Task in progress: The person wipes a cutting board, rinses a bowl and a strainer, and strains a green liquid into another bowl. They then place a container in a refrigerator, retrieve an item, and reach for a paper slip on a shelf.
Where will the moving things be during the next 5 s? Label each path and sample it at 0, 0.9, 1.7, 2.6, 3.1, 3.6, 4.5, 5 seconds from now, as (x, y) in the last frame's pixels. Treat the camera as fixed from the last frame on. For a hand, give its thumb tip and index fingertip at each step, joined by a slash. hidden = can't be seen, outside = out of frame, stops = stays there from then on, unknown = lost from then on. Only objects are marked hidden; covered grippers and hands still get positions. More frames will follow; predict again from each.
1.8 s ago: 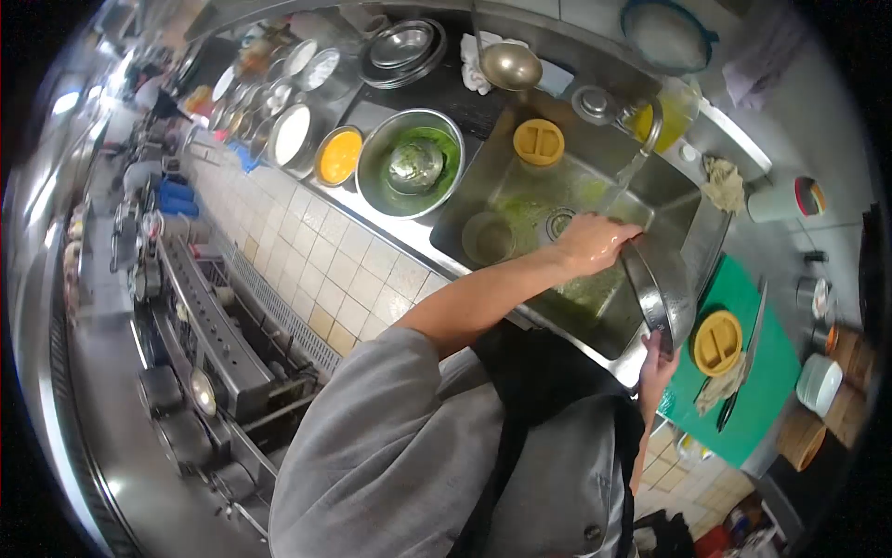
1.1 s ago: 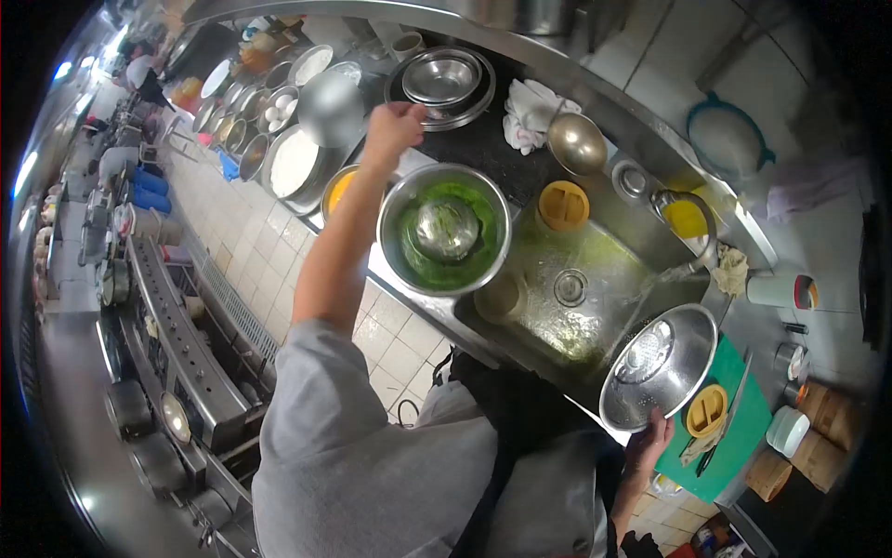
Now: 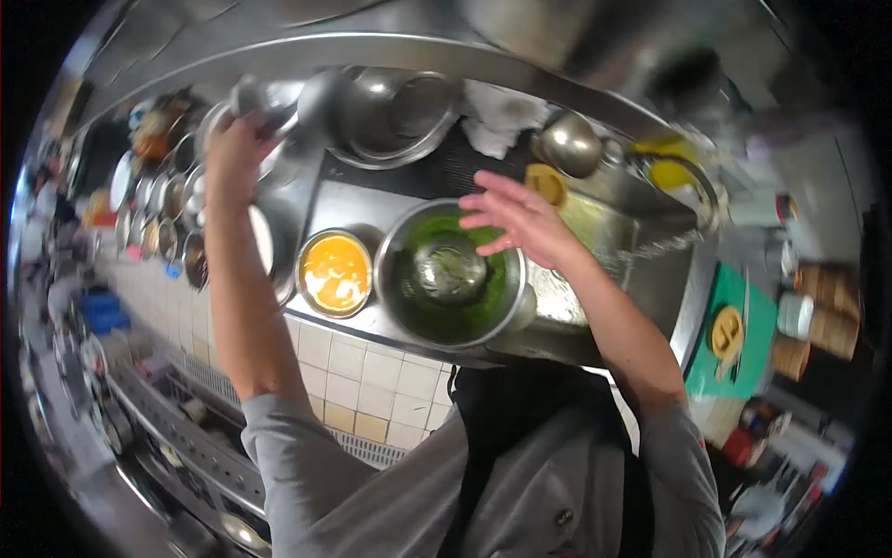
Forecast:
nested shallow steel bowls: (268, 106) (383, 101) stops
curved steel faucet: (693, 170) (700, 181) (688, 182) (704, 199) stops
left hand: (260, 111)/(260, 103) (306, 320)/(292, 293) outside unknown
right hand: (493, 193)/(483, 176) (663, 212)/(672, 190) (644, 231)/(655, 185) (602, 341)/(597, 330) (638, 338)/(635, 332) (634, 341)/(631, 338) (725, 374)/(728, 367) (727, 352)/(728, 345)

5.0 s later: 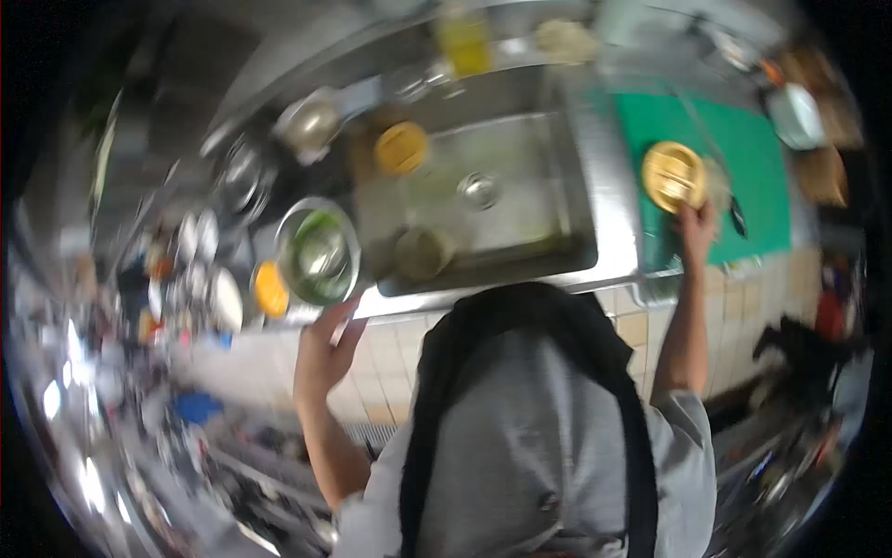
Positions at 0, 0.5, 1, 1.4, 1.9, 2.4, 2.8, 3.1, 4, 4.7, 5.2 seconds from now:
open translucent plastic pitcher: (422, 254) (422, 254) (431, 249) (505, 201) (499, 213) (505, 217) (505, 217) (505, 217) (505, 217) (505, 217) (514, 219)
blue mesh strainer: hidden hidden hidden hidden hidden outside outside outside (473, 216) (506, 215) (513, 218)
left hand: (355, 318)/(352, 296) (384, 276)/(382, 261) (459, 252)/(452, 248) (460, 192)/(470, 194) (513, 229)/(515, 217) outside outside outside (462, 231)/(463, 219) (508, 231)/(500, 200) (486, 220)/(484, 217)
right hand: (684, 196)/(688, 187) (682, 206)/(687, 194) (694, 260)/(701, 246) (663, 271)/(667, 256) (660, 271)/(660, 258) (652, 262)/(653, 249) (653, 267)/(652, 253) (658, 267)/(658, 251) (641, 260)/(640, 245) (642, 266)/(640, 255) (641, 270)/(641, 259)

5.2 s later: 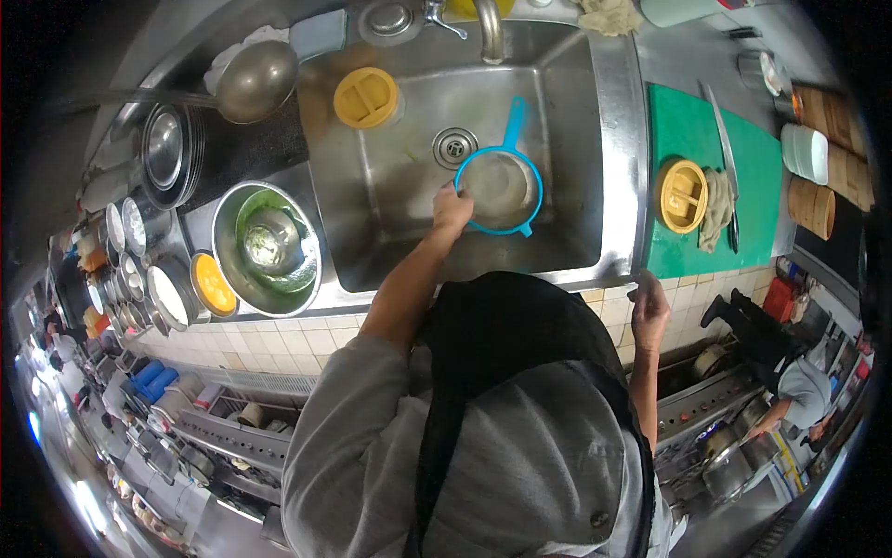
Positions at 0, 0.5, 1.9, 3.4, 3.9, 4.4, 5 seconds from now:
open translucent plastic pitcher: (498, 190) (498, 164) stops
blue mesh strainer: (498, 190) (497, 164) stops
small steel bowl: (270, 240) (270, 240) (284, 233) (291, 234) (285, 239) (267, 261) (283, 245)
left hand: (467, 191)/(463, 185) (476, 156)/(461, 161) (241, 236)/(249, 243) (239, 229)/(251, 245) (227, 243)/(243, 250) (237, 280)/(240, 280) (282, 302)/(281, 297)
right hand: (642, 281)/(642, 268) (643, 282)/(642, 266) (558, 265)/(557, 252) (545, 269)/(546, 254) (541, 267)/(540, 250) stops

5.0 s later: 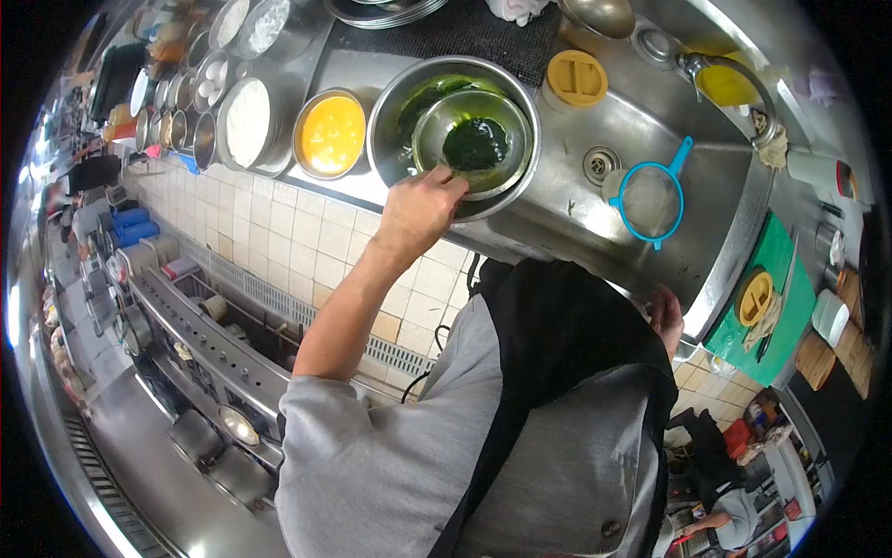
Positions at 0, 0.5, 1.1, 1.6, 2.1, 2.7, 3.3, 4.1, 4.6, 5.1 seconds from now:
small steel bowl: (472, 142) (454, 128) (451, 120) (573, 212) (574, 186) stops
large steel mixing bowl: (453, 138) (453, 138) (453, 138) (453, 138) (453, 138) (467, 145) (646, 201) (711, 265) (721, 267) (719, 260)
left hand: (454, 195)/(458, 189) (425, 143)/(418, 135) (459, 171)/(443, 156) (582, 217)/(580, 214) (499, 244)/(494, 242) (449, 206)/(446, 189) (597, 231)/(586, 208) (660, 198)/(628, 174) (633, 207)/(624, 190) (631, 208)/(631, 194)
right hand: (660, 293)/(660, 284) (665, 296)/(665, 287) (685, 303)/(686, 291) (694, 326)/(696, 312) (687, 324)/(689, 312) (671, 272)/(675, 249) (700, 278)/(685, 251) (701, 315)/(702, 302) (712, 315)/(712, 303) (714, 310)/(713, 297)

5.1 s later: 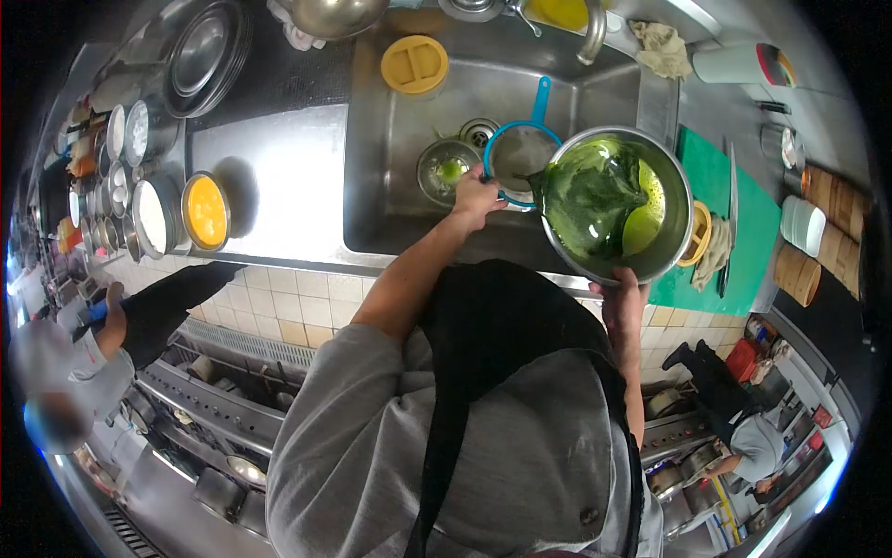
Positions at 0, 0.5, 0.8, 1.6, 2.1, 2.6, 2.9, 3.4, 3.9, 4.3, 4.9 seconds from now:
large steel mixing bowl: (616, 205) (623, 201) (623, 202) (623, 195) (623, 189) (618, 183) (618, 181) (611, 174) (601, 167) (584, 168) (585, 168)
left hand: (498, 179)/(497, 163) (498, 179)/(493, 161) (500, 179)/(494, 162) (499, 182)/(491, 166) (498, 182)/(492, 168) (489, 191)/(477, 174) (472, 196)/(463, 178) (427, 199)/(421, 185) (418, 196)/(416, 184) (401, 195)/(399, 185) (410, 169)/(404, 161)
right hand: (620, 265)/(621, 249) (626, 259)/(630, 247) (625, 259)/(629, 244) (624, 256)/(625, 242) (629, 244)/(631, 231) (625, 240)/(627, 226) (625, 238)/(628, 221) (623, 231)/(631, 213) (619, 226)/(657, 197) stops

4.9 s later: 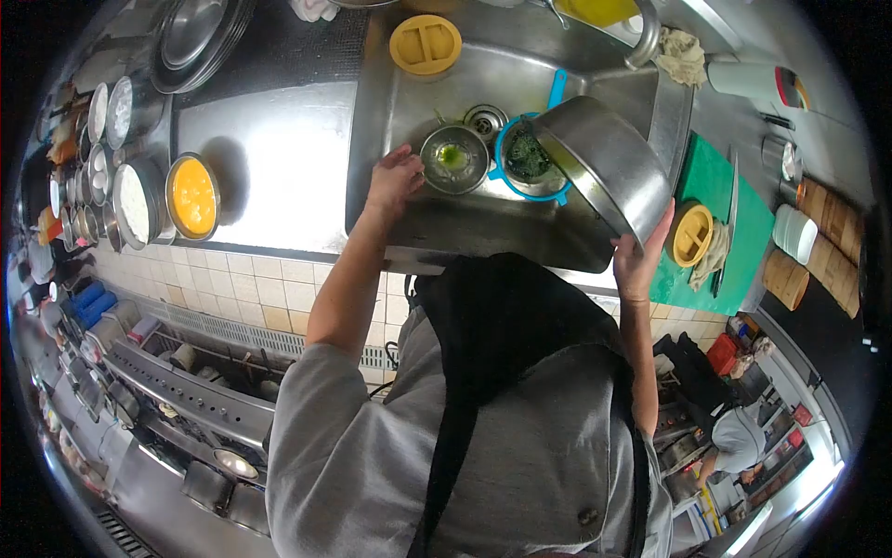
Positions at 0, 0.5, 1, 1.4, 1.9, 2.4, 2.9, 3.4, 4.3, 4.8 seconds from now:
large steel mixing bowl: (604, 167) (567, 161) (585, 169) (556, 146) (450, 62) (446, 72) (447, 62) stops
plastic pitcher with yellow lid: (425, 45) (425, 45) (425, 46) (436, 67) hidden hidden hidden hidden hidden hidden
left hand: (417, 155)/(410, 146) (430, 134)/(420, 128) (417, 56)/(414, 56) (420, 76)/(408, 75) (398, 94)/(394, 82) (410, 108)/(403, 96) (403, 99)/(377, 95) outside outside (504, 152)/(493, 136)
right hand: (631, 232)/(672, 197) (606, 210)/(603, 202) (620, 225)/(619, 214) (598, 195)/(599, 192) (539, 108)/(548, 88) (599, 189)/(599, 180) (589, 179)/(589, 170) (598, 186)/(600, 174) (586, 201)/(590, 187) (566, 185)/(569, 164)

